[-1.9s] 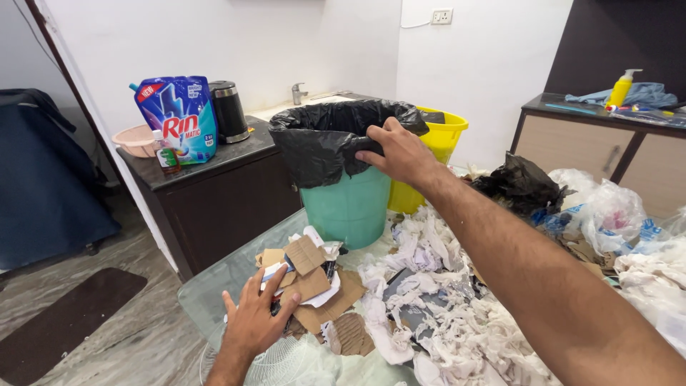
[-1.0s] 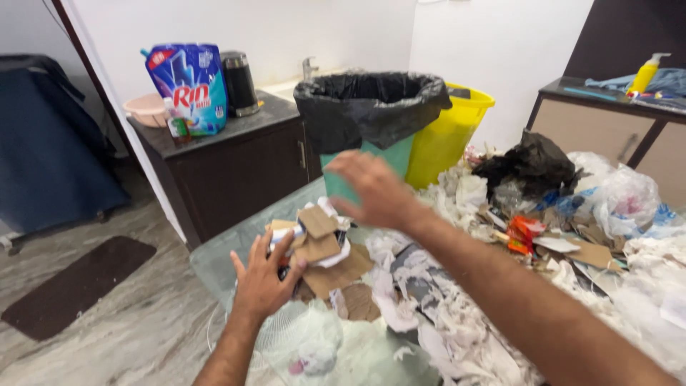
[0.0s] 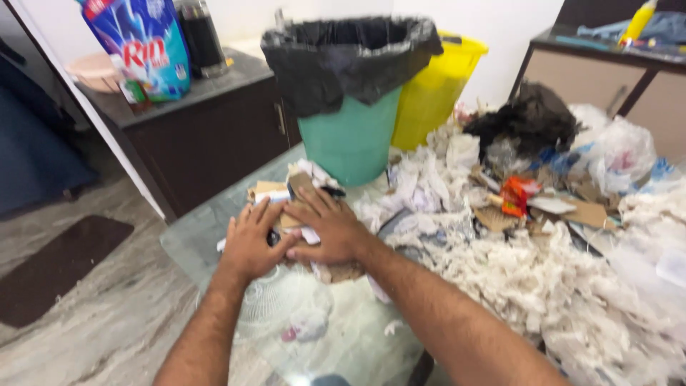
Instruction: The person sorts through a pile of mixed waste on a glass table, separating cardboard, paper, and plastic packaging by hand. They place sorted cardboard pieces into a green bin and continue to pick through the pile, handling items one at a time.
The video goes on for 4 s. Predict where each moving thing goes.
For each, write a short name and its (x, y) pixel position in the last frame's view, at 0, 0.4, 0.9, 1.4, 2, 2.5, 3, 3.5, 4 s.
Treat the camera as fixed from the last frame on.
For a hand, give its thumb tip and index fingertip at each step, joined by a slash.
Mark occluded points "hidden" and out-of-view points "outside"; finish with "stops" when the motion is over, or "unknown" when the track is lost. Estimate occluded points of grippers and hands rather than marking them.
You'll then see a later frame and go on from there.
bunch of shredded white tissue: (525, 279) (525, 279) (525, 279) (525, 279) (609, 310) outside (656, 317) (662, 305) outside
left hand: (298, 236)/(282, 199) (285, 229)/(268, 195) (329, 202)/(320, 185) (457, 244)/(448, 238) (520, 302)/(539, 252) (557, 255)/(567, 178) (575, 275)/(578, 220) (550, 282)/(549, 244) (531, 274)/(539, 256)
right hand: (293, 257)/(286, 204) (292, 243)/(289, 197) (368, 205)/(366, 184) (524, 239)/(517, 230) (570, 303)/(555, 253) outside (647, 255)/(640, 213) (615, 279)/(612, 226) (625, 265)/(601, 249)

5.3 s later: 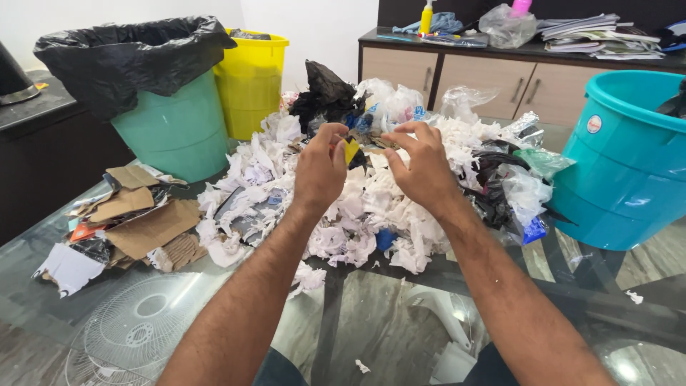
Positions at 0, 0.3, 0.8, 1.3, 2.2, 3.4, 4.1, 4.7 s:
yellow and black card scrap: (352, 151) (375, 151) (377, 151) (345, 161) (319, 164) (340, 147) (386, 139) (395, 137)
torn brown cardboard piece: hidden hidden (346, 218) (346, 218) (351, 153) (359, 156) (376, 158) (377, 148)
flat white paper scrap: hidden hidden hidden hidden hidden hidden (360, 211) (309, 140)
left hand: (345, 145)/(344, 132) (362, 157)/(359, 138) (336, 166)/(322, 130) (340, 161)/(325, 167) (316, 167)/(320, 156) (338, 165)/(345, 158) (366, 214)/(362, 192) (308, 135)/(295, 129)
right hand: (388, 154)/(385, 139) (380, 158)/(381, 157) (387, 156)/(383, 150) (351, 208)/(354, 204) (367, 163)/(367, 157) (373, 153)/(371, 156) (385, 150)/(381, 152) (388, 145)/(385, 149)

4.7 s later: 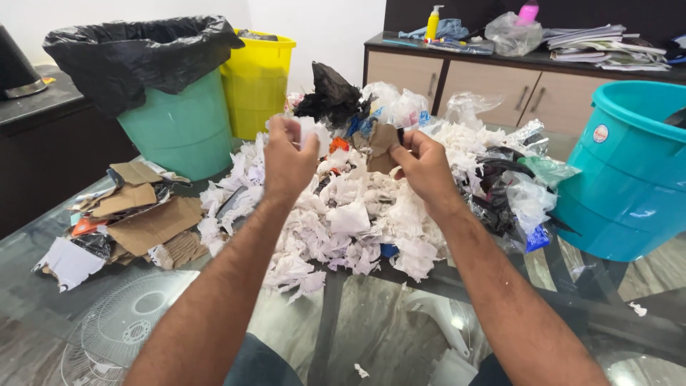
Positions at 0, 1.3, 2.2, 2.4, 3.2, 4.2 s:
yellow and black card scrap: (400, 136) (358, 163) (107, 181) (122, 186) stops
torn brown cardboard piece: (382, 147) (336, 170) (104, 198) (103, 204) stops
flat white paper scrap: (313, 136) (326, 158) hidden hidden (90, 187) (90, 187)
left hand: (312, 131)/(299, 125) (339, 169)/(341, 166) (94, 179)/(63, 171) (89, 183)/(60, 172) (323, 204)/(323, 189) (319, 196)/(316, 205)
right hand: (392, 144)/(390, 147) (350, 172)/(355, 155) (221, 194)/(218, 184) (223, 188)/(220, 178) (376, 128)/(370, 121) (409, 170)/(402, 157)

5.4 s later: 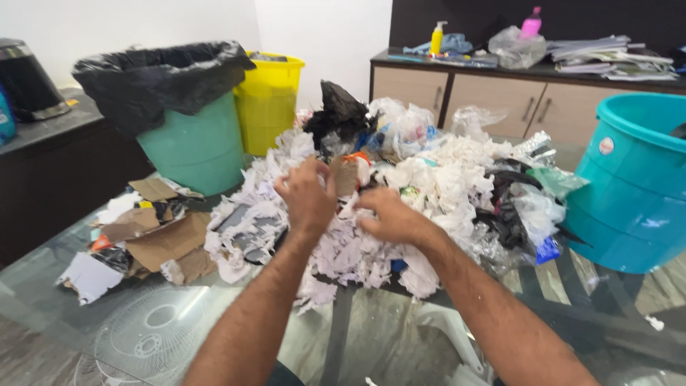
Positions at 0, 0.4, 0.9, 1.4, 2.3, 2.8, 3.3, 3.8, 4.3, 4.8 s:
rounded brown cardboard scrap: (342, 176) (366, 146) (354, 173) (308, 191) (147, 189) hidden hidden hidden hidden hidden
corrugated cardboard piece: hidden hidden hidden hidden hidden hidden (368, 186) (368, 165) (358, 165) (360, 172)
left hand: (331, 173)/(327, 171) (350, 146)/(344, 146) (343, 177)/(333, 176) (294, 195)/(289, 186) (133, 168)/(107, 157) (315, 201)/(309, 179) (353, 238)/(341, 190) (342, 179)/(326, 168) (347, 164)/(345, 156) (354, 178)/(350, 171)
right hand: (358, 223)/(353, 210) (380, 163)/(383, 146) (371, 180)/(384, 148) (344, 193)/(339, 187) (288, 176)/(286, 173) (357, 163)/(361, 162) (368, 200)/(374, 182) (377, 172)/(379, 165) (376, 176)/(373, 154) (382, 174)/(382, 166)

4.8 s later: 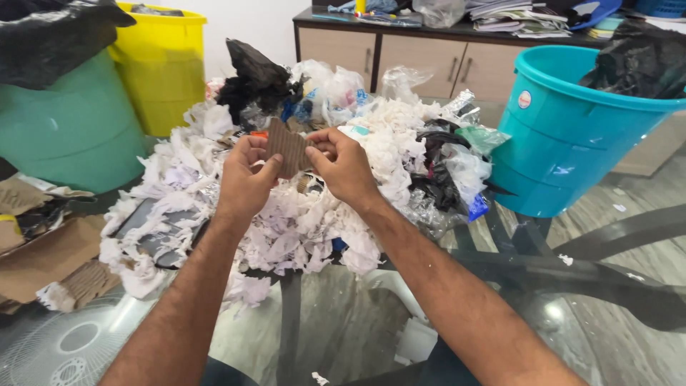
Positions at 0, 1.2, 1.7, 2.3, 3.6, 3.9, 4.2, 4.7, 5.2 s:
corrugated cardboard piece: (287, 148) (2, 205) stops
flat tan cardboard piece: hidden hidden hidden hidden (282, 128) (287, 131) (279, 125) (272, 110) (266, 99)
teal and white card: (358, 132) (358, 132) (358, 132) (358, 132) (358, 132) (358, 132) (358, 132) (358, 132) (335, 121)
left hand: (278, 156)/(272, 149) outside (109, 171)/(115, 160) (271, 130)/(274, 122) (269, 135)/(269, 122) (274, 134)/(274, 122) (277, 124)/(273, 109) (270, 115)/(267, 109) (274, 113)/(275, 98)
right hand: (308, 148)/(307, 140) (280, 176)/(274, 167) (294, 142)/(287, 137) (308, 125)/(301, 121) (310, 129)/(301, 129) (305, 172)/(294, 142) (294, 132)/(292, 128) (363, 118)/(368, 112) (337, 119)/(340, 114)

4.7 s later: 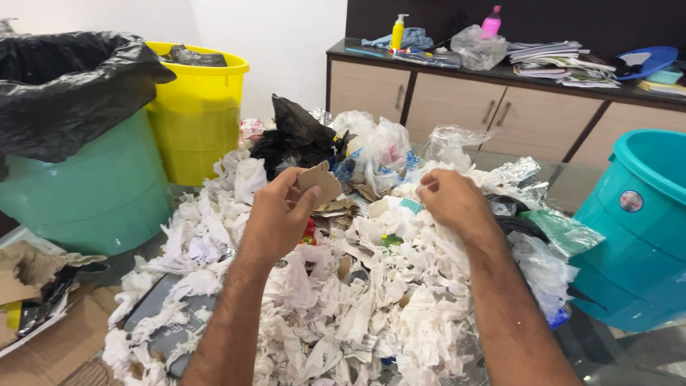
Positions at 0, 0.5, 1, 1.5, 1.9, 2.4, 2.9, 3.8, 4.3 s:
flat tan cardboard piece: (319, 183) (315, 173) (273, 162) (258, 157) (244, 157) (243, 162) (276, 167) (267, 169) hidden
teal and white card: (409, 205) (390, 197) (292, 188) (281, 183) (273, 182) (274, 188) (300, 195) (292, 182) (303, 182)
crumpled white tissue wad: (437, 186) (434, 185) (431, 184) (423, 194) (423, 194) (436, 180) (458, 190) stops
left hand: (317, 190)/(313, 181) (324, 191)/(326, 171) (284, 171)/(282, 170) (269, 164)/(267, 164) (255, 162)/(254, 165) (260, 167)/(260, 169) (286, 177)/(286, 173) (287, 175)/(268, 152) (296, 182)/(298, 169)
right hand: (420, 192)/(424, 183) (392, 195)/(396, 189) (395, 223)/(411, 198) (335, 238)/(322, 218) (340, 234)/(339, 204) (451, 195)/(459, 180) (401, 183)/(405, 164) (380, 208)/(378, 198) (380, 220)/(371, 208)

